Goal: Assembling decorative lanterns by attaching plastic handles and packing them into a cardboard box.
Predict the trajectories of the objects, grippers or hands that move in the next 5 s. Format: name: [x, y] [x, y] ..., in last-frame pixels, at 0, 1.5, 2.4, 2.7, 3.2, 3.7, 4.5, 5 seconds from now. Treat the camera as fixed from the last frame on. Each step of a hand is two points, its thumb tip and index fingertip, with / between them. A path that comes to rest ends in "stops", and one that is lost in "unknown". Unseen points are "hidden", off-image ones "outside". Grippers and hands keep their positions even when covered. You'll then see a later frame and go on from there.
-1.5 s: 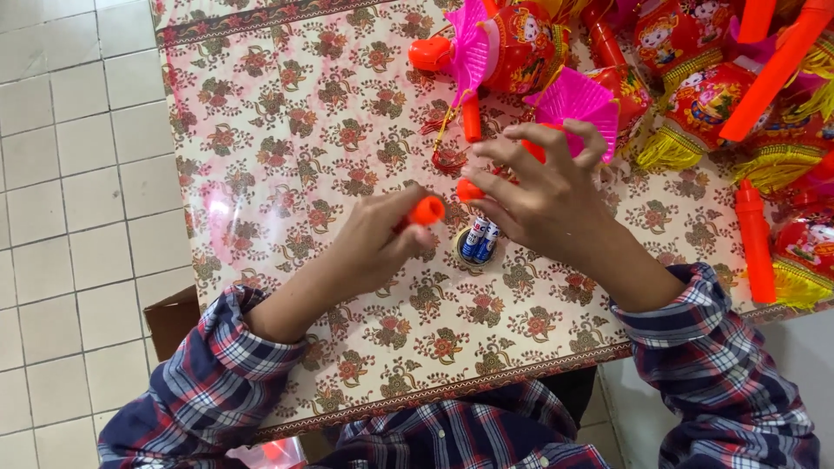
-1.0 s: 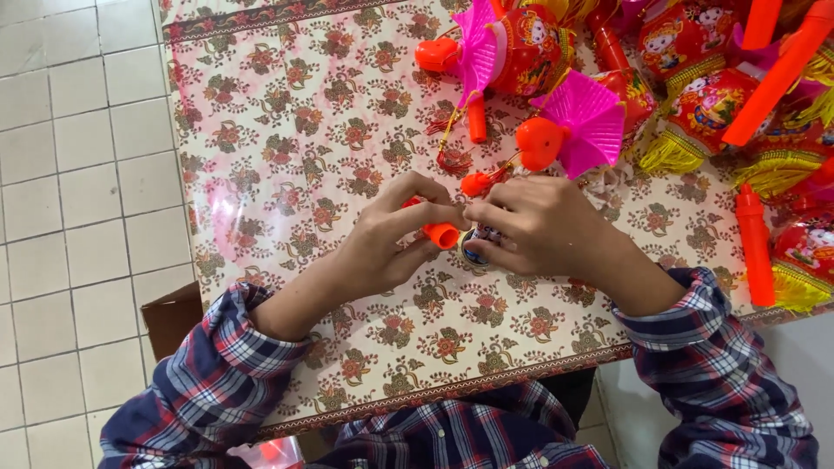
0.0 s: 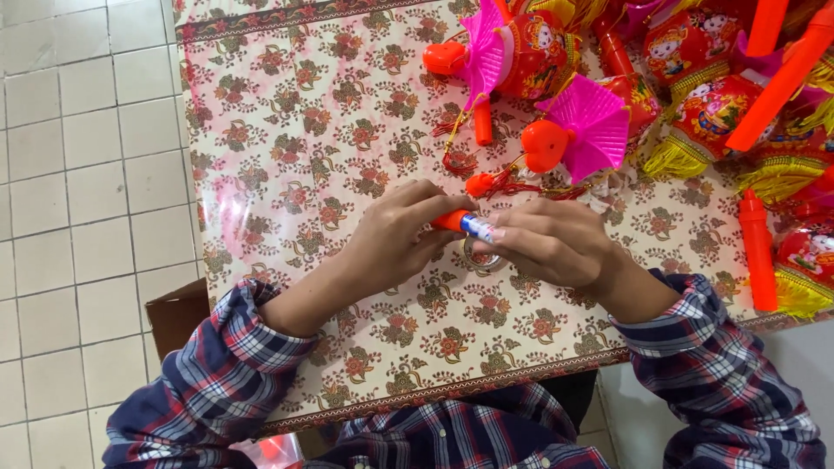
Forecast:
orange plastic handle tube: [448, 220] [402, 214] [435, 227] [445, 219] [425, 216] stops
orange handle cap: [482, 185] [478, 185] [456, 222] [465, 218] [473, 210] [482, 203] [479, 208] [475, 205]
left hand: [463, 233]/[470, 206] [429, 215]/[414, 239] [464, 239]/[461, 208] [452, 230]/[461, 202] [451, 232]/[447, 198] [445, 217]/[431, 198] [451, 231]/[428, 205] [449, 223]/[428, 210]
right hand: [480, 243]/[485, 237] [489, 189]/[476, 177] [468, 228]/[459, 220] [469, 227]/[466, 207] [476, 218]/[471, 193] stops

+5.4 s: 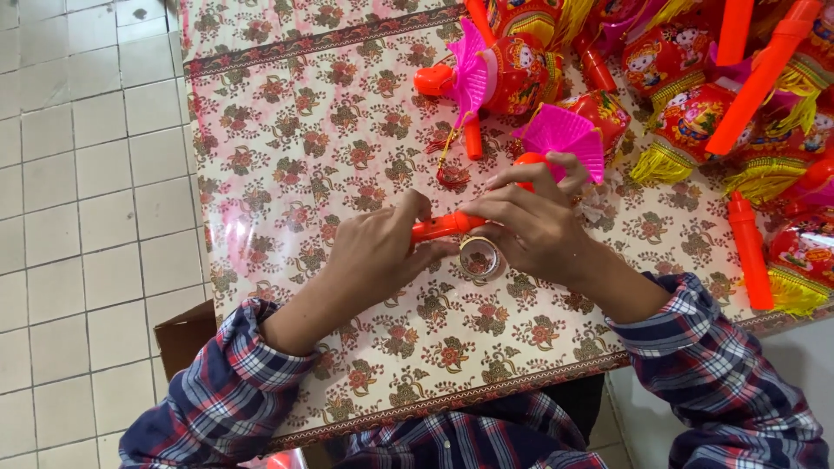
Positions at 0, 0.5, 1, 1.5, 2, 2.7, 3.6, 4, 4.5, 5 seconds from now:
orange plastic handle tube: [426, 231] [438, 235] [435, 233] [408, 188] [380, 160] [389, 182] [390, 185] [394, 184] [408, 209] [421, 224]
orange handle cap: [468, 221] [473, 227] [471, 227] [440, 179] [388, 130] [397, 146] [400, 158] [404, 155] [436, 195] [454, 217]
red lantern with pink roof: [573, 134] [573, 134] [573, 134] [566, 167] [511, 154] [509, 148] [511, 154] [523, 135] [552, 138] [554, 157]
left hand: [451, 247]/[426, 221] [440, 240]/[428, 235] [454, 243]/[438, 230] [403, 189]/[409, 173] [381, 172]/[394, 160] [400, 192]/[409, 164] [408, 184]/[399, 220] [410, 191]/[419, 198] [432, 222]/[416, 211] [438, 238]/[437, 210]
right hand: [469, 228]/[466, 205] [472, 234]/[470, 209] [469, 237]/[474, 211] [571, 179]/[548, 137] [533, 209]/[521, 141] [570, 176]/[541, 124] [556, 191]/[531, 129] [533, 186]/[549, 113] [566, 182]/[554, 128] [588, 191]/[558, 151]

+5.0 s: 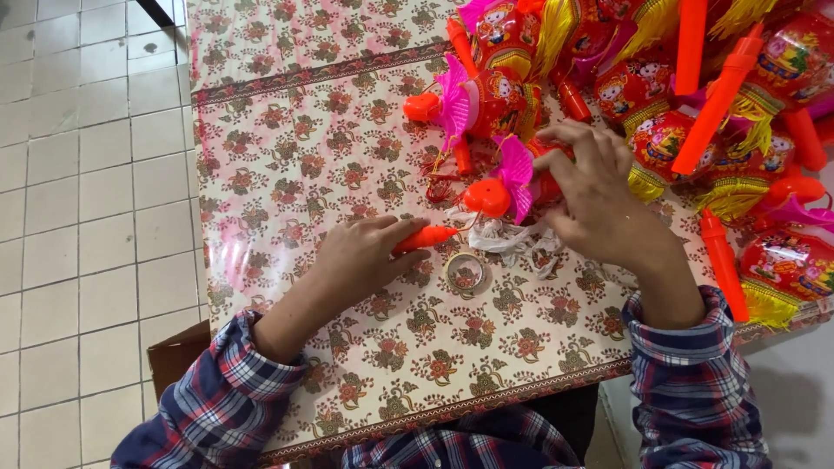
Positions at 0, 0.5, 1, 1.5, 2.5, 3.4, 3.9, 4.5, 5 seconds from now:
orange plastic handle tube: [409, 241] [418, 245] [428, 246] [419, 238] [422, 240] [426, 237] [422, 244] [418, 246] [427, 244]
orange handle cap: [440, 234] [453, 242] [452, 243] [453, 236] [454, 236] [452, 236] [455, 236] [463, 222] [456, 209]
red lantern with pink roof: [529, 177] [540, 153] stops
left hand: [426, 254]/[425, 228] [431, 254]/[434, 239] [434, 258]/[429, 238] [423, 250]/[425, 236] [432, 252]/[423, 229] [431, 250]/[425, 232] [429, 259]/[425, 235] [439, 271]/[431, 234] [440, 259]/[436, 239]
right hand: [566, 210]/[536, 173] [448, 255]/[449, 228] [448, 255]/[459, 230] [448, 254]/[464, 225] [448, 248]/[459, 222] [449, 247]/[458, 220] [450, 248]/[455, 219] [460, 234]/[457, 206] [453, 248]/[452, 235]

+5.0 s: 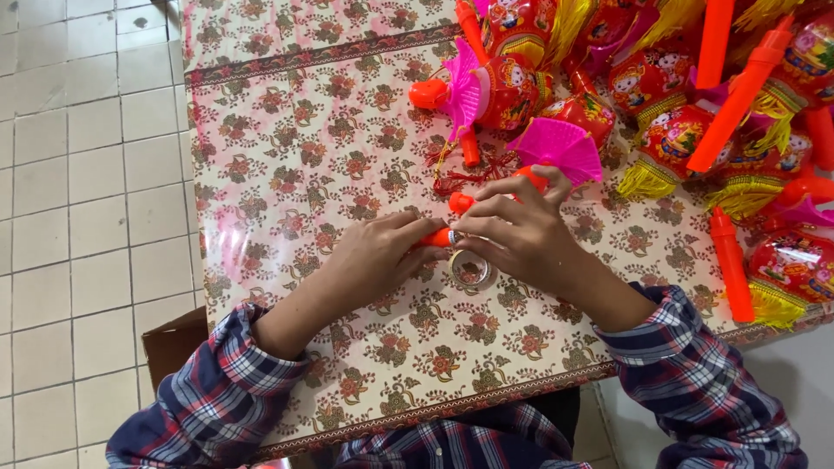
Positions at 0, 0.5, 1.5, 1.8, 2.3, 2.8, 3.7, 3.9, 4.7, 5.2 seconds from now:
orange plastic handle tube: [433, 237] [414, 222] [406, 221] [456, 204] [458, 211] [399, 200] [392, 211] [398, 220] [415, 217] [421, 237]
blue and white battery: [453, 237] [474, 251] [480, 279] stops
left hand: [446, 253]/[442, 232] [433, 233]/[426, 211] [445, 240]/[452, 244] [470, 252]/[479, 249] [462, 251]/[478, 247] [406, 209]/[398, 192] [390, 204]/[418, 199] [394, 209]/[424, 200] [430, 221]/[430, 202] [440, 249]/[428, 229]
right hand: [459, 242]/[458, 228] [488, 242]/[486, 235] [448, 259]/[462, 248] [447, 260]/[469, 254] [452, 254]/[466, 249] [446, 256]/[452, 248] [454, 259]/[460, 233] [458, 255]/[471, 245] [528, 190]/[510, 175] [475, 213]/[471, 191]

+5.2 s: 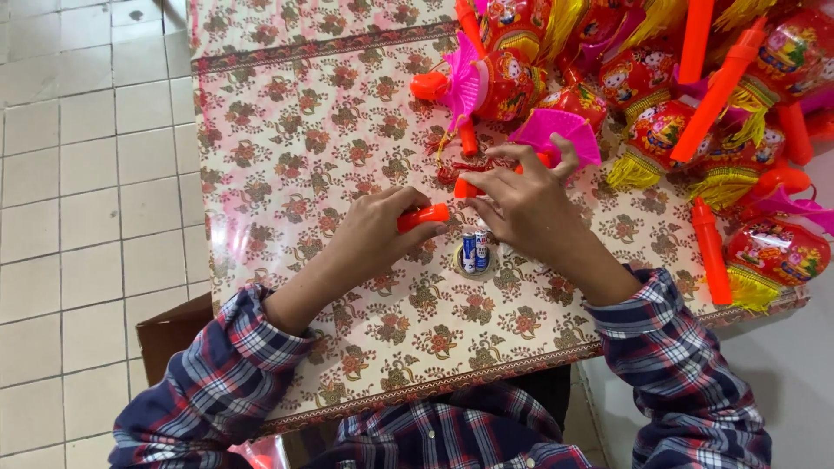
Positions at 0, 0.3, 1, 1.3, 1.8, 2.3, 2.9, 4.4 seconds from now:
orange handle cap: [467, 188] [454, 212] [448, 216] [455, 214] [457, 216] [467, 205] stops
left hand: [440, 230]/[428, 212] [444, 226]/[435, 211] [439, 228]/[432, 206] [439, 225]/[442, 205] [436, 226]/[421, 218] [425, 219]/[436, 197] [437, 224]/[416, 209] [430, 219]/[423, 201]
right hand: [472, 198]/[469, 177] [463, 213]/[456, 200] [455, 223]/[453, 204] [463, 215]/[460, 195] [457, 222]/[457, 201] [463, 213]/[468, 193] [468, 206]/[472, 186] [465, 207]/[466, 186]

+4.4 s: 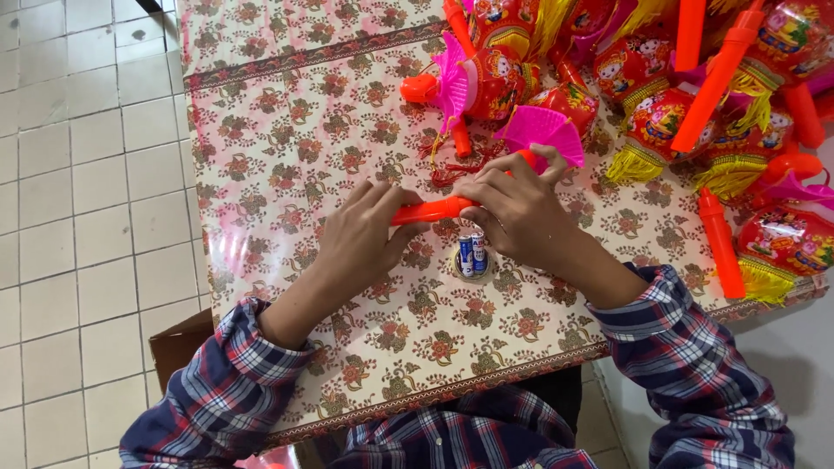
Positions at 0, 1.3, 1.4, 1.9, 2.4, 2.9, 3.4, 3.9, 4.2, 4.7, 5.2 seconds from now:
orange plastic handle tube: [416, 214] [400, 179] [402, 189] [397, 192] [334, 180] [271, 143] [289, 150] [351, 166] [355, 185] [345, 186] [342, 181]
orange handle cap: [459, 206] [426, 165] [430, 179] [401, 158] [319, 164] [257, 131] [278, 136] [344, 149] [348, 171] [336, 171] [332, 165]
red lantern with pink roof: [550, 128] [546, 152] [546, 155] [549, 140] [421, 189] [364, 159] [378, 165] [423, 189] [400, 200] [408, 207] [410, 205]
white cloth rag: hidden [512, 221] [512, 221] [512, 221] [512, 221] [503, 215] [489, 190] [517, 169] [436, 187] [455, 193] [460, 204]
left hand: [424, 225]/[416, 207] [403, 201]/[398, 173] [406, 202]/[395, 194] [452, 235]/[413, 157] [444, 243]/[429, 197] [359, 194]/[327, 137] [367, 197]/[357, 164] [427, 230]/[378, 168] [429, 235]/[382, 183] [416, 248]/[362, 165] [418, 246]/[387, 185]
right hand: [458, 211]/[458, 189] [561, 126]/[551, 91] [573, 110]/[545, 96] [596, 95]/[590, 78] [478, 233]/[478, 158] [489, 231]/[484, 195] [489, 224]/[471, 170] [508, 190]/[504, 175] [406, 200]/[410, 147] [435, 203]/[417, 164] [440, 209]/[423, 157]

